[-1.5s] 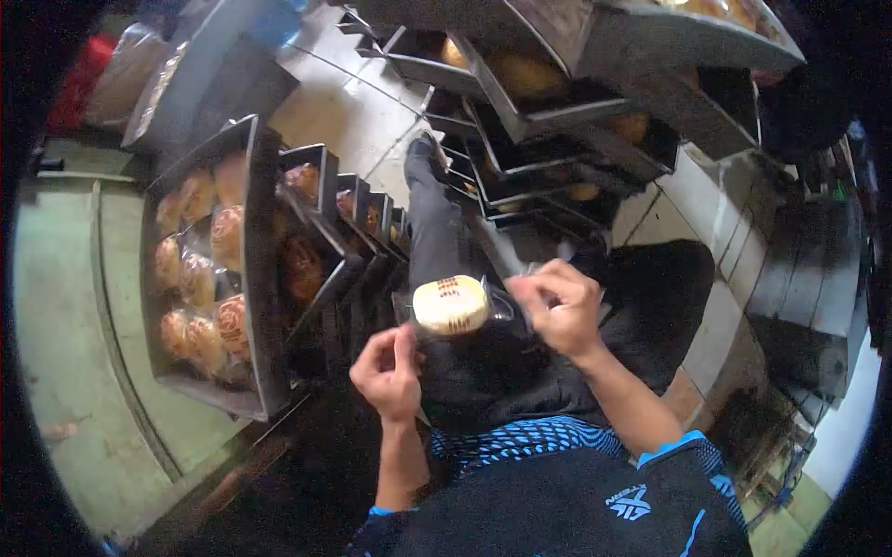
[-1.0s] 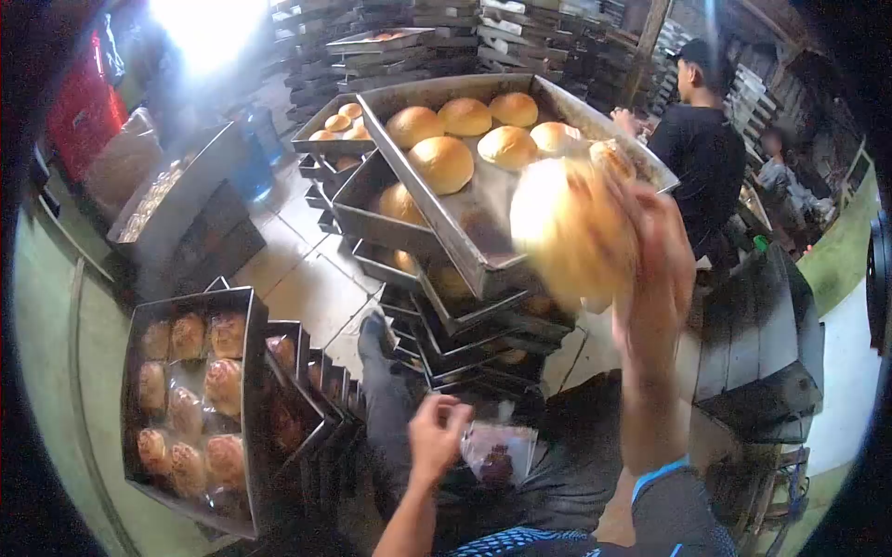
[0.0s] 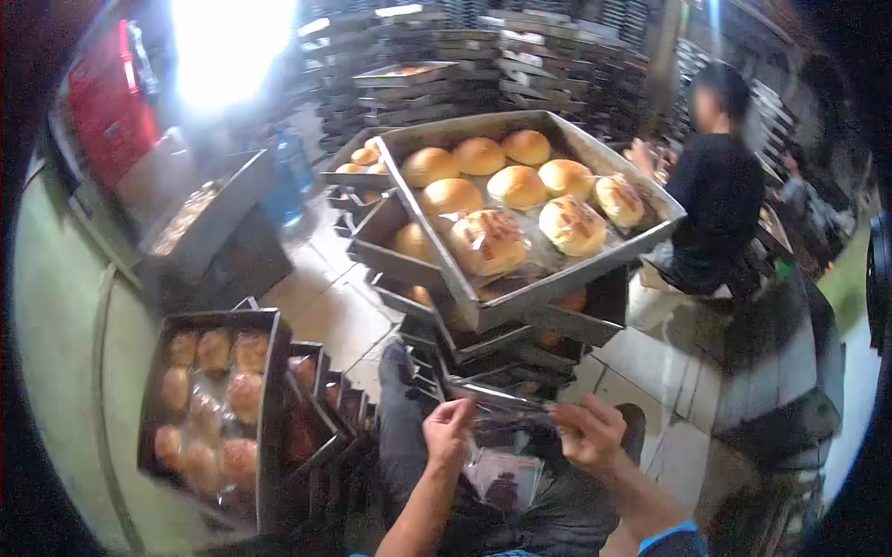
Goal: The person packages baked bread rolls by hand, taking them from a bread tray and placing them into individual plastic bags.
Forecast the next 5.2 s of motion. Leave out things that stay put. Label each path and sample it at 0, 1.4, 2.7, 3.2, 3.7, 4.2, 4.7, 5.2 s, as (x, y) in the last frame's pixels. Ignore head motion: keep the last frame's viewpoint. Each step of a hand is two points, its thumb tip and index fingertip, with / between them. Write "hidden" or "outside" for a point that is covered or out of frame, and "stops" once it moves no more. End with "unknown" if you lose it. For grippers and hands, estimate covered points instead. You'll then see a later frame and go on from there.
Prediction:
golden bread roll: (566, 178) (494, 452) (396, 413) (418, 422) (438, 460) (420, 426) (409, 472) (562, 213)
clear printed plastic bag: (502, 402) (439, 395) (389, 413) (417, 431) (436, 466) (423, 429) (409, 473) (565, 214)
left hand: (463, 402)/(466, 403) (394, 436)/(454, 393) (368, 417)/(399, 390) (387, 424)/(424, 406) (395, 462)/(391, 457) (381, 423)/(383, 431) (373, 472)/(377, 481) (481, 441)/(468, 430)
right hand: (560, 410)/(558, 407) (509, 482)/(504, 462) (474, 514)/(449, 499) (486, 471)/(486, 460) (477, 444)/(478, 435) (439, 397)/(447, 409) (443, 466)/(443, 459) (612, 206)/(608, 198)

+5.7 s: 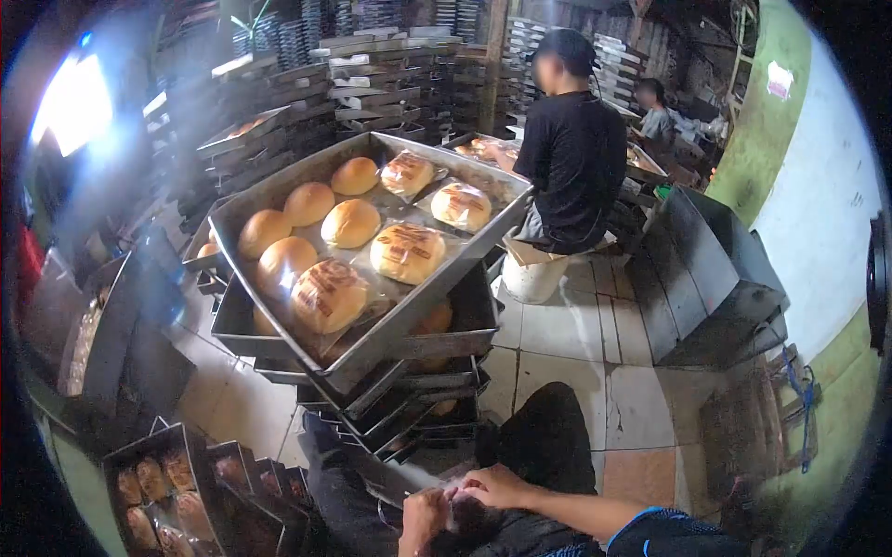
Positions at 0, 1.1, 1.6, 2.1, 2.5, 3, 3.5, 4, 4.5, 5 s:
golden bread roll: (350, 223) (362, 216) (422, 447) (359, 462) (372, 471) (428, 510) (364, 505) (390, 523) (371, 506) (343, 216)
clear printed plastic bag: (456, 494) (391, 466) (356, 468) (363, 453) (375, 478) (421, 503) (368, 509) (392, 523) (372, 505) (343, 216)
left hand: (451, 493)/(444, 498) (322, 464)/(330, 463) (305, 476)/(311, 466) (337, 506)/(347, 455) (341, 493)/(355, 459) (380, 514)/(381, 496) (335, 527)/(331, 524) (358, 548)/(363, 551) (301, 518)/(310, 515) (448, 487)/(441, 475)
right hand: (464, 494)/(460, 488) (308, 215)/(341, 206) (422, 461)/(398, 414) (428, 535)/(384, 515) outside (424, 497)/(423, 487) (380, 496)/(384, 492) (406, 502)/(421, 512) (372, 524)/(354, 482) (410, 370)/(407, 349)

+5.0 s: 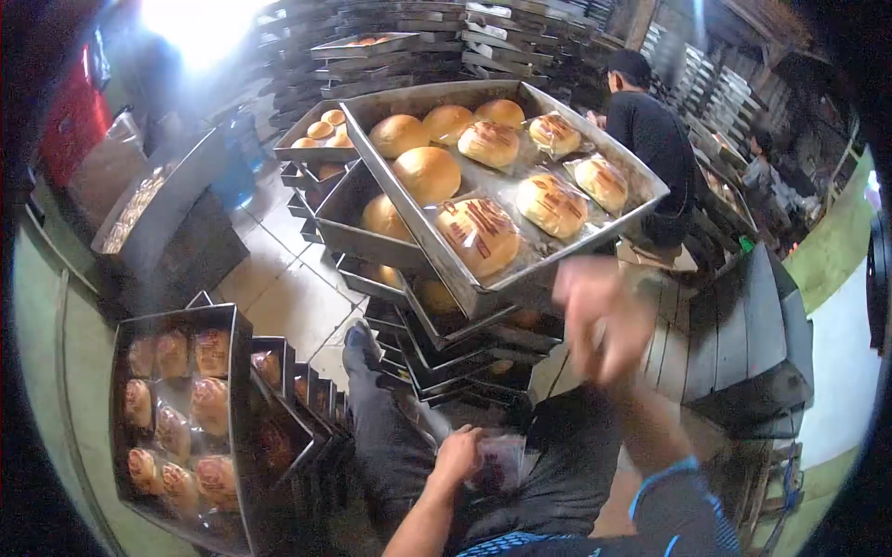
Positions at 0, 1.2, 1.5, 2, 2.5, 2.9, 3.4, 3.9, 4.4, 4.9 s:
golden bread roll: (426, 174) (435, 169) (464, 152) (442, 445) (419, 411) (395, 413) (424, 459) (398, 419) (398, 467) (519, 197)
clear printed plastic bag: (495, 458) (414, 403) (384, 409) (367, 393) (410, 413) (404, 428) (421, 462) (399, 419) (400, 467) (522, 199)
left hand: (485, 446)/(481, 433) (378, 384)/(388, 379) (359, 391)/(368, 385) (381, 473)/(391, 377) (386, 433)/(421, 392) (383, 427)/(414, 397) (396, 469)/(388, 457) (358, 422)/(362, 426) (367, 482)/(371, 487) (446, 439)/(426, 422)
right hand: (561, 318)/(562, 296) (378, 144)/(418, 146) (471, 158)/(464, 140) (494, 494)/(473, 471) (492, 509)/(476, 498) (499, 475)/(503, 461) (473, 443)/(473, 434) (414, 386)/(423, 397) (444, 453)/(444, 445) (573, 212)/(557, 171)

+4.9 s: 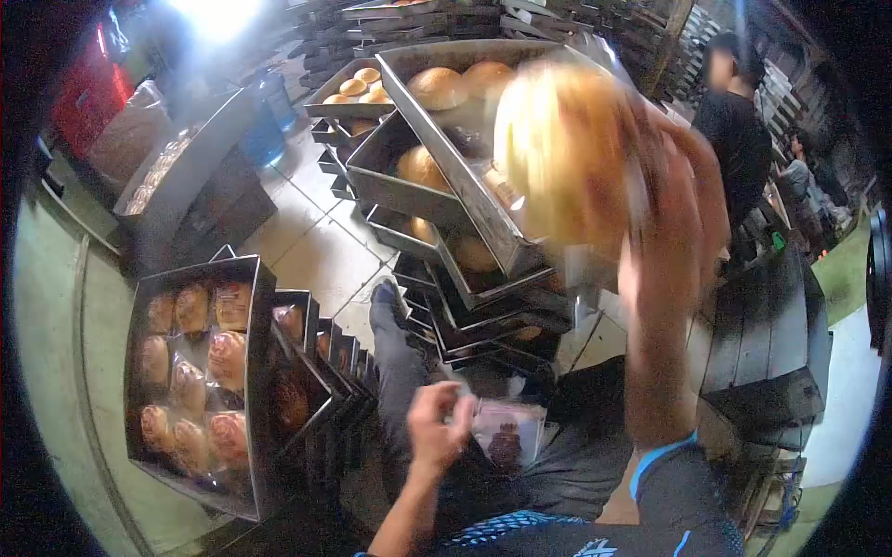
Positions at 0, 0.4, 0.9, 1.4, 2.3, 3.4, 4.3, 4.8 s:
golden bread roll: (564, 153) (471, 118) stops
golden bread roll: (542, 76) (542, 76) (542, 76) (539, 76) (525, 375) (455, 426) (442, 387) (441, 416)
clear printed plastic bag: (567, 156) (471, 118) stops
clear printed plastic bag: hidden (498, 414) (549, 396) (429, 356) (447, 367) (466, 435) (456, 405) (446, 417)
left hand: (468, 404)/(450, 384) (502, 419)/(503, 410) (498, 394)/(502, 386) (401, 337)/(407, 341) (419, 356)/(417, 349) (429, 507)/(451, 363) (407, 392)/(448, 368) (397, 424)/(391, 421)
right hand: (636, 160)/(615, 120) (513, 406)/(511, 393) (604, 378)/(608, 378) (527, 56)/(542, 55) (570, 413)/(562, 355) (522, 473)/(512, 462) (495, 428)/(498, 413) (483, 396)/(483, 390)

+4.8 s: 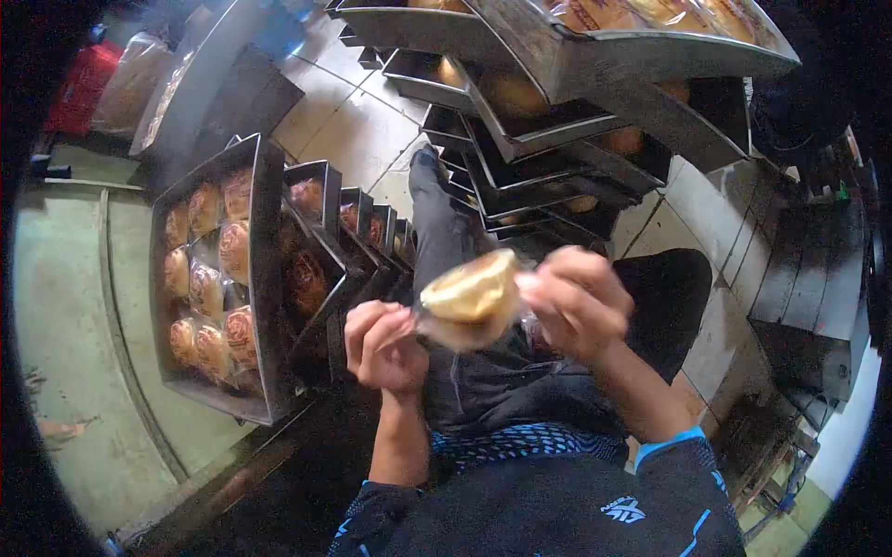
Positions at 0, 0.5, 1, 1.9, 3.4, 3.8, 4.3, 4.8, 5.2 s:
golden bread roll: (470, 297) (447, 241) (486, 311) hidden hidden hidden hidden hidden hidden
clear printed plastic bag: (470, 301) (449, 242) (486, 311) hidden hidden hidden hidden hidden hidden
clear printed plastic bag: hidden hidden hidden hidden (588, 286) (627, 294) (606, 263) (454, 226) (462, 215)
left hand: (408, 309)/(403, 304) (401, 250)/(405, 262) (412, 332)/(405, 327) (558, 296)/(537, 263) (545, 311)/(530, 296) (527, 340)/(532, 280) (539, 246)/(544, 233) (424, 199)/(436, 201) (421, 190)/(436, 197)
right hand: (519, 275)/(519, 268) (473, 208)/(487, 227) (528, 279)/(522, 289) unknown

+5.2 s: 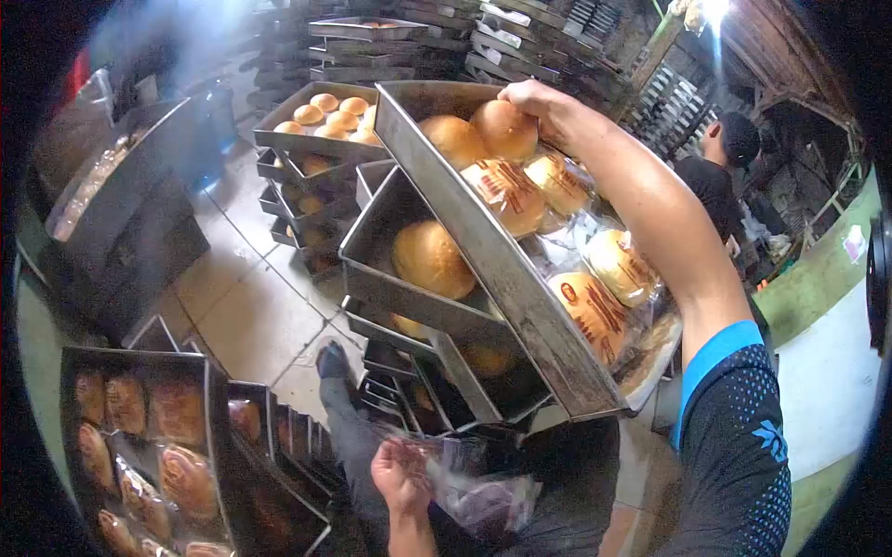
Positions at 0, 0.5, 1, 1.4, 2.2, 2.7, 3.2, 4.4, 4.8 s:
golden bread roll: (505, 130) (709, 163) (589, 497) (549, 556) (427, 489) (497, 538) (422, 499) (677, 275) (571, 144)
clear printed plastic bag: (432, 460) (401, 468) (456, 462) (466, 538) (407, 486) (485, 524) (422, 507) (672, 280) (571, 144)
left hand: (388, 438)/(402, 443) (384, 466)/(391, 455) (519, 533)/(497, 486) outside/(553, 544) (435, 524)/(459, 480) (480, 552)/(469, 540) (420, 529)/(410, 527) (485, 500)/(471, 493) (506, 495)/(505, 484)
right hand: (499, 98)/(497, 110) (740, 169)/(697, 156) (615, 536)/(618, 504) outside outside (546, 514)/(540, 513) (471, 504)/(474, 501) (781, 352)/(774, 273) (573, 485)/(572, 467)

